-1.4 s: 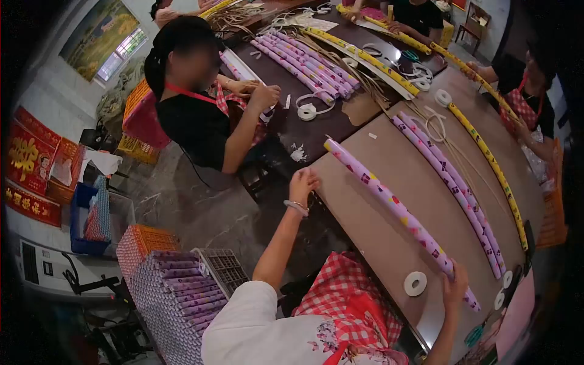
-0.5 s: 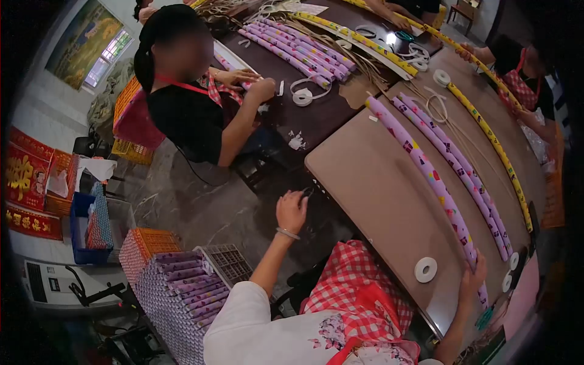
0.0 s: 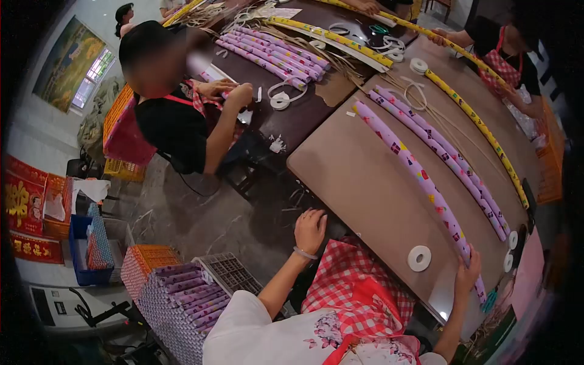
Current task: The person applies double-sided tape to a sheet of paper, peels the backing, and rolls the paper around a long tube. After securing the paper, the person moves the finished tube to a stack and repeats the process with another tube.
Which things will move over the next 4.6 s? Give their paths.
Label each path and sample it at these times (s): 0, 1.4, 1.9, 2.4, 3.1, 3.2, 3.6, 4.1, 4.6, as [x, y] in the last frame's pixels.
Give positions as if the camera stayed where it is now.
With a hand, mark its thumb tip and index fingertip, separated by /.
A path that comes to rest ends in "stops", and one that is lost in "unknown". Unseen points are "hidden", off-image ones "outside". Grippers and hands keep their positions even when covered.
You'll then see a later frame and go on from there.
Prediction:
purple patterned paper tube: [432, 193] [447, 178] [452, 182] [457, 179] [453, 166] stops
left hand: [324, 217]/[322, 212] [421, 157]/[406, 126] [420, 152]/[411, 123] [422, 146]/[415, 120] [422, 145]/[414, 117] [420, 148]/[413, 121] [346, 239]/[345, 227] [306, 300]/[297, 292] [213, 335]/[211, 335]
right hand: [461, 259]/[471, 245] [472, 213]/[479, 199] [476, 212]/[484, 200] [480, 210]/[487, 200] [483, 212]/[488, 198] [481, 221]/[486, 208] [429, 293]/[430, 286] [352, 303]/[353, 298] [333, 298]/[334, 295]

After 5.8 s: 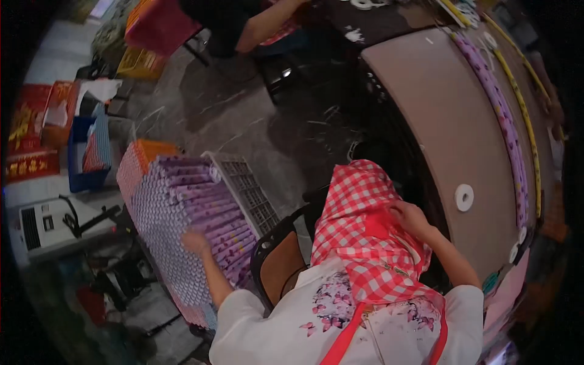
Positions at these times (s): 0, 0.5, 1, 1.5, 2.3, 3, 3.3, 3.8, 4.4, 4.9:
purple patterned paper tube: [216, 234] [196, 239] [143, 243] [185, 76] [505, 162] [506, 131] [495, 155] [539, 185] [523, 133] [498, 149]
left hand: [191, 228]/[190, 234] [147, 238]/[144, 241] unknown
right hand: [393, 210]/[392, 204] [388, 202]/[385, 195] [372, 199]/[370, 179] [421, 208]/[461, 192] [481, 234]/[484, 220] [522, 220]/[516, 197] [528, 200]/[524, 177] unknown

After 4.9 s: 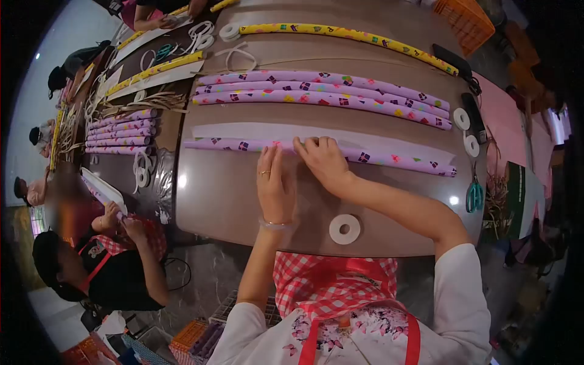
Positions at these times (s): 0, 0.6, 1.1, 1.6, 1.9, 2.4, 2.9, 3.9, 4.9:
purple patterned paper tube: [321, 151] [320, 148] [316, 156] [329, 163] [334, 167] [333, 180] [338, 186] [343, 190] [338, 193]
black smartphone: [474, 117] [474, 117] [474, 117] [474, 117] [474, 117] [474, 117] [474, 117] [474, 117] [507, 126]
left hand: [283, 167]/[280, 148] [290, 152]/[290, 139] [289, 162]/[286, 153] [295, 169]/[297, 154] [294, 166]/[294, 158] [294, 180]/[294, 173] [295, 190]/[301, 179] [296, 193]/[301, 183] [295, 196]/[298, 188]
right hand: [312, 154]/[299, 137] [328, 157]/[321, 139] [337, 165]/[341, 147] [347, 153]/[345, 140] [350, 153]/[344, 138] [352, 152]/[343, 135] [351, 149]/[342, 131] [453, 112]/[450, 99] [506, 129]/[507, 121]

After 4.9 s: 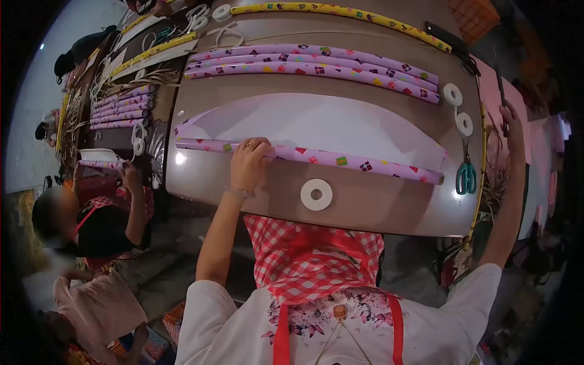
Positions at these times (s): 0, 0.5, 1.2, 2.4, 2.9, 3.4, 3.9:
purple patterned paper tube: [310, 157] [311, 158] [306, 159] [315, 159] [320, 160] stops
black smartphone: [503, 105] [395, 221] [406, 213] [408, 147] [425, 145] [426, 152] [428, 155]
white tape roll: [316, 194] [316, 194] [312, 183] stops
right hand: [501, 106]/[504, 101] [404, 243]/[414, 207] [313, 204]/[310, 197] [410, 172]/[421, 137] [431, 170]/[431, 131] [437, 171]/[433, 138] [437, 171]/[429, 138]

